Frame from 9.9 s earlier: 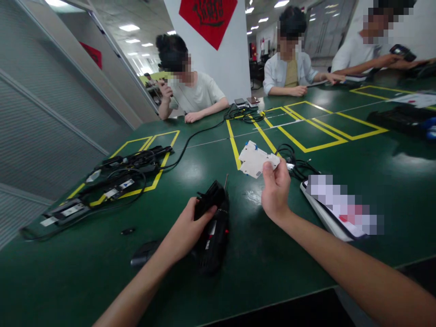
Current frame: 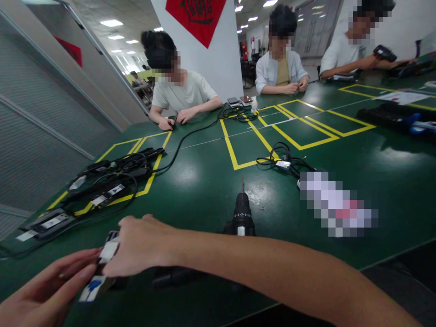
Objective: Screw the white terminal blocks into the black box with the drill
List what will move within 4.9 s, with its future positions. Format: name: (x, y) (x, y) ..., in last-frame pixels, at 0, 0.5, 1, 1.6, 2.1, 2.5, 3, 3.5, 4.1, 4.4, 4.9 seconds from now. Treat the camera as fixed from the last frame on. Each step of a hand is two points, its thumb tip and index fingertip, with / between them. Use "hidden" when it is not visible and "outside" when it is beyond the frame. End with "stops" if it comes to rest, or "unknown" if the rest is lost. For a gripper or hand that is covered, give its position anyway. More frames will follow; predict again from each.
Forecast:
black cordless drill: (240, 228) (240, 228) (240, 228) (237, 249) (211, 256) (186, 262) (148, 272) (144, 272) (150, 271) stops
small black box: hidden (212, 183) (220, 182) (216, 183) (222, 182) (222, 181) (220, 183) (224, 183) stops
white terminal blocks: hidden (214, 190) (220, 186) (216, 188) (222, 186) (222, 186) (221, 187) (225, 186) stops

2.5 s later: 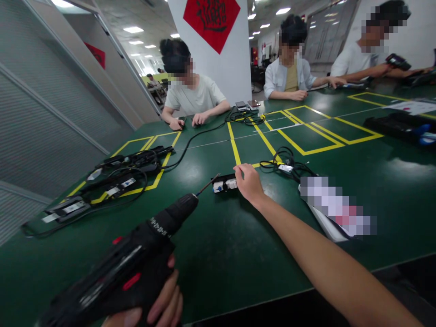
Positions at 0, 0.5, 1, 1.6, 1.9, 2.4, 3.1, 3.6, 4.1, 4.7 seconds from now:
black cordless drill: (187, 257) (150, 263) (149, 260) (154, 260) (155, 262) (156, 261) (159, 258) (160, 258) (159, 254) (161, 258)
small black box: (225, 181) (224, 183) (227, 183) (229, 184) (228, 185) (228, 185) (234, 184) stops
white terminal blocks: (225, 185) (225, 187) (229, 186) (230, 187) (229, 188) (229, 189) (234, 188) stops
right hand: (238, 168)/(233, 171) (233, 173)/(231, 176) (240, 171)/(236, 177) (241, 172)/(236, 177) (238, 172)/(235, 179) (237, 172)/(237, 180) (245, 173)/(240, 173) stops

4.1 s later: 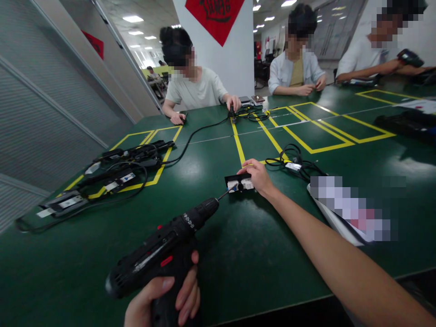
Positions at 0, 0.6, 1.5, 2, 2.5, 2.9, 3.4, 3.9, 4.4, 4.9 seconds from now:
right hand: (248, 169)/(243, 167) (247, 170)/(243, 168) (248, 173)/(241, 173) (249, 172)/(241, 172) (250, 171)/(243, 171) (250, 171)/(242, 171) (250, 171)/(242, 172) (259, 165)/(257, 164) (285, 168)/(301, 164) (287, 166)/(304, 163)

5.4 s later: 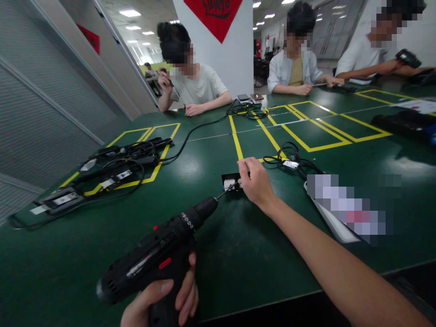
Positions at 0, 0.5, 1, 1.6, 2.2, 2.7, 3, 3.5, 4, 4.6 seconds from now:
right hand: (243, 163)/(237, 165) (257, 160)/(244, 168) (247, 168)/(242, 175) stops

